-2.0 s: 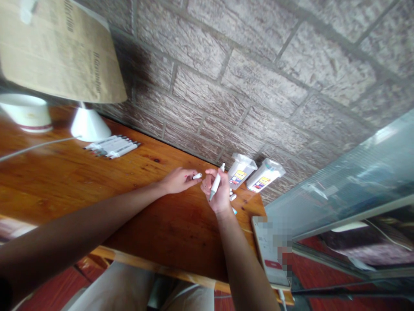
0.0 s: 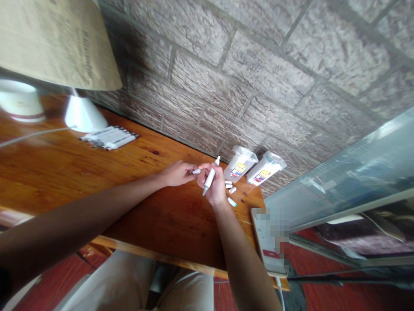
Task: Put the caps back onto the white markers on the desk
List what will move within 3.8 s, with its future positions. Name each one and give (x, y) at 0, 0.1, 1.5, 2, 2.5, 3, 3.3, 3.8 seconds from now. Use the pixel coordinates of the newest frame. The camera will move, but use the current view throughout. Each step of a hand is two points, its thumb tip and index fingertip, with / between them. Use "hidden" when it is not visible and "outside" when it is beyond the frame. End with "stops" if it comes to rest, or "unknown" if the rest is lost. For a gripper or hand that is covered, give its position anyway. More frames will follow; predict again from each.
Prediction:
white dual-tip marker: (210, 177) (210, 177) (207, 177) (207, 177) (207, 178) (206, 176) (215, 158) (268, 118)
right hand: (212, 163)/(200, 168) (211, 163)/(200, 169) (210, 162)/(197, 171) (210, 162)/(197, 170) (210, 161)/(198, 171) (205, 162)/(196, 170) (216, 142)/(207, 152) (274, 89)/(262, 113)

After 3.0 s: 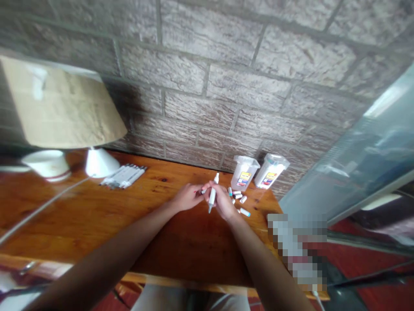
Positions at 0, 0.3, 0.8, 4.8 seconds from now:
white dual-tip marker: (213, 194) (215, 177) (248, 139) (225, 173)
right hand: (209, 181)/(202, 190) (213, 163)/(207, 173) (245, 117)/(242, 134) (205, 181)/(227, 194)

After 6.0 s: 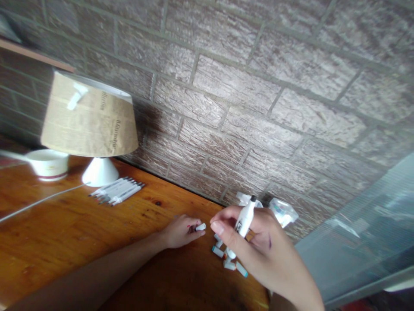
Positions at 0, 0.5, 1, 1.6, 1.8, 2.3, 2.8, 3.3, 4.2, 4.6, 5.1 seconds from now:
white dual-tip marker: (243, 225) (246, 233) (282, 215) (235, 233) (239, 236) (243, 237) (233, 231) (232, 230) (232, 234) (232, 229) (230, 218)
white marker cap: hidden hidden (201, 226) (203, 231) (203, 235) (205, 241) (205, 235) (211, 231) (210, 231) (211, 231) (214, 231)
right hand: (213, 232)/(213, 235) (214, 235)/(208, 236) (259, 205)/(255, 220) (226, 218)/(222, 229) (235, 218)/(228, 224) (237, 219)/(232, 226) (231, 221)/(225, 228) (230, 220)/(224, 225) (212, 232)/(214, 226) (212, 234)/(218, 217) (219, 228)/(219, 221)

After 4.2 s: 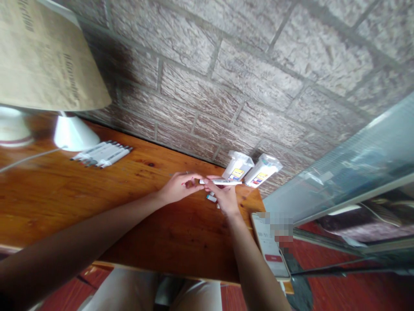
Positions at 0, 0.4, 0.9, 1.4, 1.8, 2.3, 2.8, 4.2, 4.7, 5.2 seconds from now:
white dual-tip marker: (223, 182) (224, 178) (222, 170) (200, 177) (221, 174) (205, 176) (194, 172) (197, 185) (200, 184) (206, 182)
white marker cap: (203, 181) (205, 181) (207, 181) hidden hidden hidden hidden hidden hidden (193, 187)
white marker cap with dark end: hidden hidden hidden hidden hidden hidden (227, 191) (214, 183) (218, 182) (221, 175)
left hand: (204, 187)/(205, 182) (203, 185)/(203, 184) (200, 180)/(201, 183) (202, 176)/(204, 176) (198, 167)/(202, 173) (204, 177)/(208, 183) (199, 170)/(199, 176) (203, 189)/(203, 186) stops
right hand: (205, 182)/(207, 178) (205, 183)/(210, 170) (211, 178)/(211, 173) (200, 181)/(198, 189) (224, 171)/(214, 172) (207, 176)/(201, 186) (228, 192)/(223, 189) (208, 183)/(208, 188) (205, 184)/(208, 190) (210, 178)/(210, 179)

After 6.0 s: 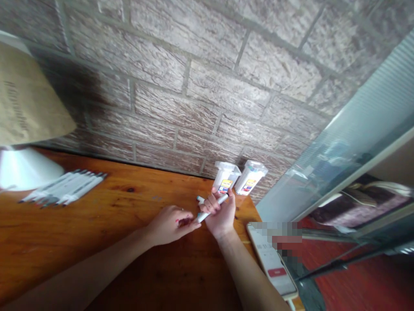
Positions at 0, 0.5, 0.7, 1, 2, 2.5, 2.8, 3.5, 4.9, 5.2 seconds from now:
white dual-tip marker: (212, 208) (210, 211) (208, 211) (208, 208) (192, 199) (189, 198) (188, 199) (186, 202) (205, 206) (206, 205)
white marker cap: (201, 218) (196, 223) (194, 224) (193, 219) hidden hidden hidden hidden (190, 219) (190, 216)
white marker cap with dark end: (224, 198) (224, 200) (222, 200) (223, 197) (204, 193) (202, 194) (201, 194) (201, 197) (221, 192) (222, 192)
left hand: (200, 224)/(187, 231) (197, 227)/(186, 231) (197, 226)/(187, 231) (198, 219)/(189, 225) (190, 203)/(194, 198) (190, 202)/(190, 200) (190, 203)/(191, 199) (191, 206)/(192, 205) (198, 222)/(190, 224) (197, 220)/(188, 224)
right hand: (227, 187)/(215, 192) (228, 190)/(213, 196) (228, 189)/(214, 197) (229, 186)/(215, 195) (206, 188)/(200, 190) (202, 191)/(200, 188) (201, 192)/(198, 188) (191, 201)/(195, 192) (229, 188)/(201, 192) (235, 189)/(203, 194)

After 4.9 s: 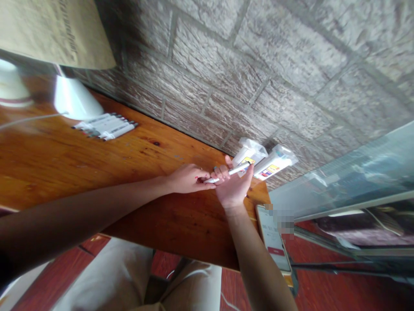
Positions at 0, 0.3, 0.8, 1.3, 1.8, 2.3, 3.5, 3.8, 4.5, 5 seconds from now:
white marker cap with dark end: (245, 166) (246, 165) (246, 173) (247, 175) (246, 174) (248, 164) hidden hidden hidden hidden
left hand: (214, 186)/(205, 187) (214, 185)/(204, 186) (213, 189)/(204, 189) (214, 192)/(203, 191) (213, 190)/(203, 189) (213, 178)/(209, 180) (212, 179)/(210, 179) (211, 180)/(209, 179) (211, 178)/(207, 179) (186, 171)/(175, 173)
right hand: (256, 163)/(226, 160) (262, 165)/(227, 162) (259, 166)/(233, 175) (259, 167)/(236, 181) (257, 167)/(236, 180) (232, 159)/(225, 163) (257, 148)/(257, 151) (260, 145)/(262, 150) (226, 151)/(228, 173) (225, 163)/(226, 181)

